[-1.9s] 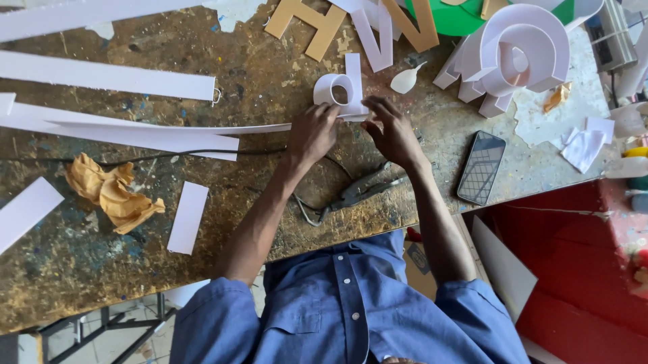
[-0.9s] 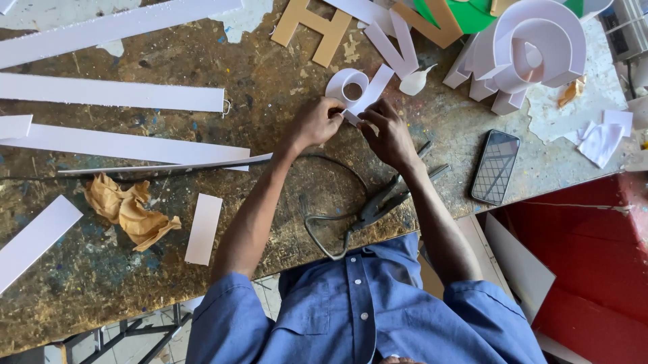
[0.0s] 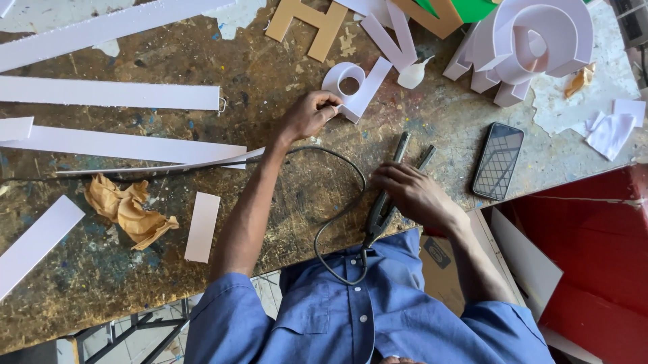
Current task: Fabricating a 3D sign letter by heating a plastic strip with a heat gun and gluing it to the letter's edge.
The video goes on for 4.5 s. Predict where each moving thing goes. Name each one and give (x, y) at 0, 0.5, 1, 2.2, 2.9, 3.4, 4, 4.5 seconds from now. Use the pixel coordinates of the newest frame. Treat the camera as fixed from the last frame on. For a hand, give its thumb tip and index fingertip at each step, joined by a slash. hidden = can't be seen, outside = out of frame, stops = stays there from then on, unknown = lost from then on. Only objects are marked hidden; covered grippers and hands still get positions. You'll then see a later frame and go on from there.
white plastic sign letter: (355, 89) (357, 87) (355, 84) (353, 81) (353, 81) (353, 81) (334, 75) (328, 62)
long white plastic strip: (200, 165) (205, 164) (206, 167) (270, 216) (277, 202) (297, 202) stops
black corded heating tongs: (392, 195) (390, 191) (395, 147) (379, 124) (380, 122) (376, 119) (389, 137) (396, 157)
left hand: (334, 110)/(343, 105) (335, 109)/(347, 103) (337, 105)/(346, 103) (309, 159)/(310, 153) (307, 143)/(303, 141) (316, 142)/(322, 142) (340, 119)/(323, 89) (326, 105)/(340, 86)
right hand: (390, 191)/(368, 183) (387, 222)/(365, 212) (380, 147)/(379, 127) (364, 118)/(356, 109) (370, 121)/(362, 110) (364, 120)/(357, 104) (377, 132)/(367, 127) (371, 161)/(367, 146)

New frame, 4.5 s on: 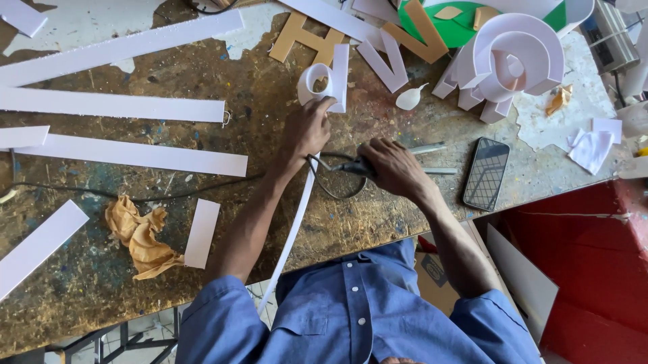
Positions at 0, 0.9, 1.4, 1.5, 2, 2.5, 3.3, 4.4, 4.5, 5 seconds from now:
white plastic sign letter: (326, 82) (328, 141) (319, 132) (319, 130) (329, 124) (329, 122) (329, 113) stops
long white plastic strip: (300, 212) (299, 252) (304, 246) (302, 245) (304, 238) (304, 235) (297, 196) (301, 192) (300, 192) (299, 186)
black corded heating tongs: (388, 166) (398, 59) (379, 69) (391, 86) (401, 110) (383, 126) (374, 128) (359, 115) stops
left hand: (324, 120)/(337, 103) (329, 177)/(335, 161) (331, 166)/(333, 150) (332, 161)/(331, 158) (322, 159)/(330, 150) (325, 155)/(332, 149) (330, 145)/(330, 141) (333, 147)/(332, 138) (333, 147)/(332, 138) (331, 142)/(329, 140)
right hand: (366, 173)/(362, 159) (377, 46)/(398, 28) (355, 66)/(370, 39) (368, 88)/(386, 59) (375, 123)/(391, 99) (358, 143)/(363, 115) (354, 156)/(373, 106) (344, 138)/(356, 95) stops

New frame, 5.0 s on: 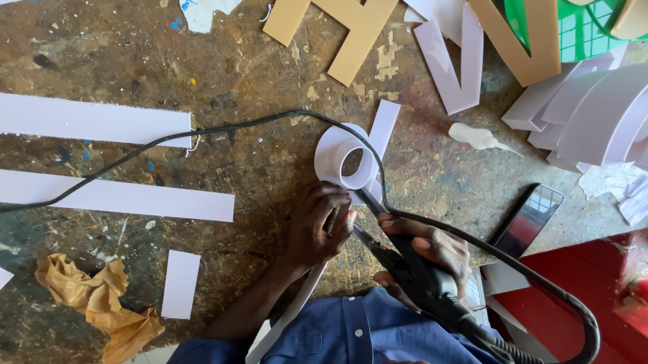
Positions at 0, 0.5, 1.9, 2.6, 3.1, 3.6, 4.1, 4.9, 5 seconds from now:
long white plastic strip: (307, 287) (307, 287) (305, 287) (305, 288) (305, 286) (305, 284) (300, 289) (295, 299) (295, 298)
black corded heating tongs: (417, 265) (416, 265) (411, 269) (409, 271) (402, 269) (400, 272) (391, 259) stops
left hand: (352, 212)/(348, 203) (352, 213)/(347, 204) (355, 214)/(351, 205) (360, 213)/(353, 210) (359, 211)/(346, 217) (355, 209)/(347, 210) (352, 206)/(343, 208) (358, 200)/(346, 205) (358, 200)/(345, 204)
right hand: (381, 284)/(421, 243) (379, 284)/(420, 240) (376, 282)/(416, 239) (371, 281)/(405, 238) (366, 285)/(397, 239) (365, 292)/(395, 235) (361, 286)/(382, 236) (363, 276)/(380, 231) (364, 274)/(381, 226)

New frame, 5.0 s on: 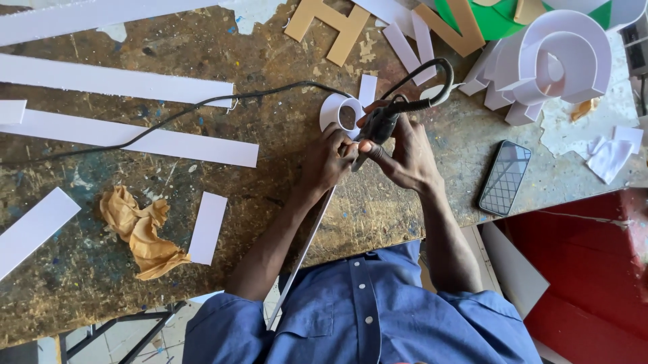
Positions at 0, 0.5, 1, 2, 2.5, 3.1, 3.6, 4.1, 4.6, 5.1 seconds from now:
left hand: (358, 147)/(348, 148) (358, 145)/(348, 146) (359, 147)/(349, 146) (349, 158)/(349, 152) (349, 154)/(350, 152) (350, 149)/(352, 150) stops

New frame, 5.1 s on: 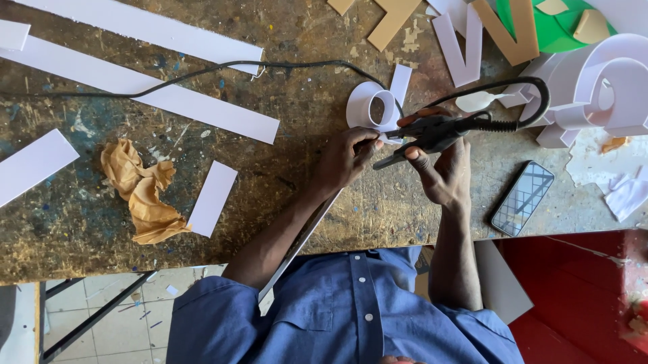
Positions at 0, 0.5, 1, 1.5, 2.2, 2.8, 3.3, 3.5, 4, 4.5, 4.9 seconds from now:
long white plastic strip: (317, 219) (319, 219) (321, 220) (324, 211) (325, 208) (327, 203) (329, 203) stops
black corded heating tongs: (430, 133) (446, 130) (443, 110) (444, 116) stops
left hand: (380, 142)/(382, 137) (382, 142)/(380, 137) (381, 143)/(383, 133) (385, 139)/(388, 135) (388, 137)/(391, 136) (389, 137)/(393, 138) (388, 138)/(390, 141) (387, 139)/(391, 142) (390, 136)/(386, 139) stops
right hand: (408, 153)/(420, 113) (413, 143)/(437, 103) (430, 110)/(452, 97) (406, 139)/(410, 133) (406, 137)/(411, 130) (408, 138)/(405, 133) (406, 139)/(402, 135) (407, 139)/(399, 135) (411, 149)/(396, 137) stops

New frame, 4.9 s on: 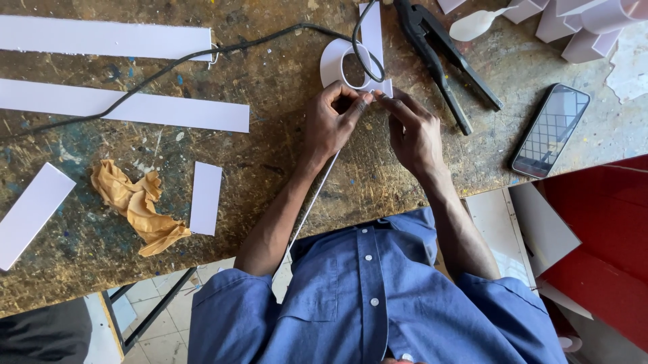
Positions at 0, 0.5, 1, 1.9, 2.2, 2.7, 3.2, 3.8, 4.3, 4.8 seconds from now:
white plastic sign letter: (355, 62) (356, 61) (356, 60) (360, 61) (360, 59) (361, 50) (359, 56) (358, 61) stops
long white plastic strip: (320, 183) (320, 190) (323, 197) (324, 195) (324, 193) (329, 177) (334, 162) (335, 164) (334, 160) (328, 162)
small white glue bottle: (473, 25) (473, 25) (473, 25) (473, 25) (481, 12) (451, 48) (404, 55) (405, 63) (405, 59) (406, 49)
left hand: (371, 95)/(363, 101) (367, 101)/(371, 99) (369, 110)/(371, 98) (367, 113)/(367, 106) (367, 111)/(371, 93) (370, 102)/(375, 84) (367, 109)/(367, 97) (368, 114)/(363, 106) stops
right hand: (394, 109)/(373, 96) (394, 110)/(373, 96) (394, 111)/(374, 96) (460, 37)/outside (474, 22)/outside (443, 54)/(446, 36) (388, 70)/(393, 49) (396, 73)/(396, 59) (394, 70)/(394, 56) (393, 64)/(394, 48)

